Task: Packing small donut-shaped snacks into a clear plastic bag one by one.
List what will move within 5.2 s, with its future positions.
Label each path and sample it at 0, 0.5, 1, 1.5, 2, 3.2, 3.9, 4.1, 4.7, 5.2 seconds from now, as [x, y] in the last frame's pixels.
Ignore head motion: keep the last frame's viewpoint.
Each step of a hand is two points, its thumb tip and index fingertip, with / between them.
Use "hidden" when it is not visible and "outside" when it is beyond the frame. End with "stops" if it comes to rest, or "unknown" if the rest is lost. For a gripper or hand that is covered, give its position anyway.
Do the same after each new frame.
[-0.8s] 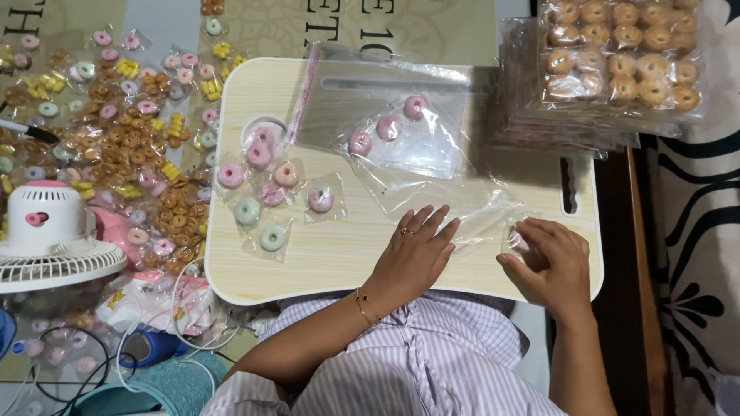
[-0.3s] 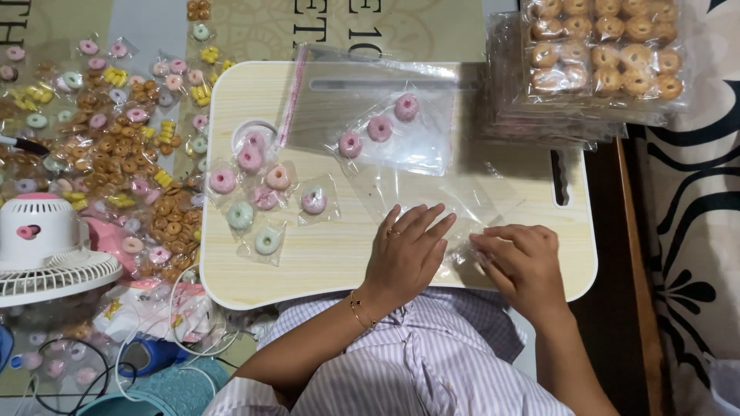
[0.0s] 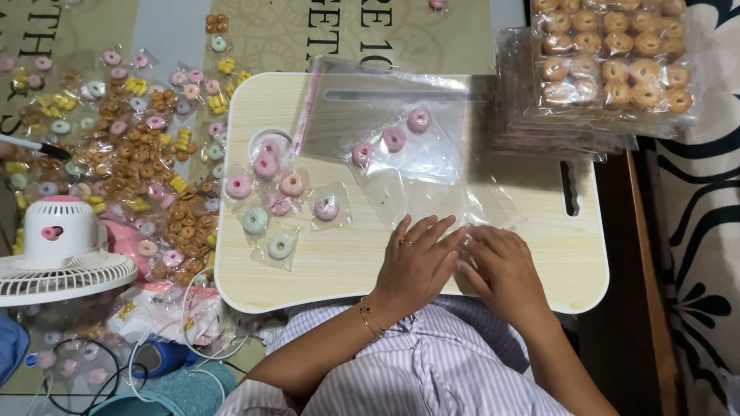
wrapped pale pink donut snack: hidden hidden hidden hidden [458, 222] [440, 174] [444, 158] [444, 162] stops
clear plastic bag: [435, 188] [435, 189] [435, 191] [434, 190] [433, 192] [428, 195] [426, 191] [426, 192] [429, 195] [418, 199]
left hand: [455, 257]/[467, 233] [457, 262]/[469, 237] [441, 285]/[449, 259] [435, 281]/[443, 261] [434, 277]/[439, 252] [434, 278]/[434, 252] [433, 277]/[433, 251] [433, 277]/[433, 251] [431, 280]/[430, 247] [351, 242]/[344, 223]
right hand: [458, 268]/[462, 250] [451, 259]/[451, 223] [442, 258]/[450, 212] [440, 260]/[451, 213] [442, 255]/[448, 230] [425, 229]/[431, 184] [423, 219]/[436, 177] [427, 227]/[437, 182] [528, 229]/[522, 226] [549, 222]/[543, 220]

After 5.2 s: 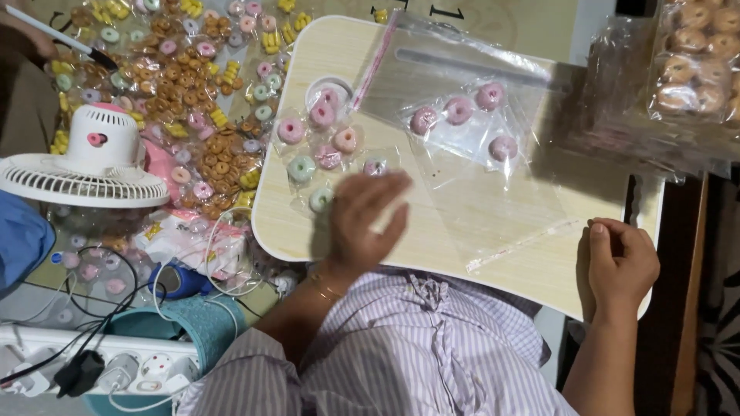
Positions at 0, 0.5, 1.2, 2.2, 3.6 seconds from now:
wrapped pink donut snack: [290, 131] [290, 131] [464, 197] [612, 245] [553, 244]
left hand: [405, 203]/[405, 181] [262, 121]/[248, 147] [447, 187]/[440, 191] [493, 241]/[491, 228] [501, 233]/[489, 235]
right hand: [604, 227]/[596, 223] [605, 225]/[599, 222] [551, 226]/[556, 206] [649, 247]/[629, 233] [573, 255]/[562, 243]

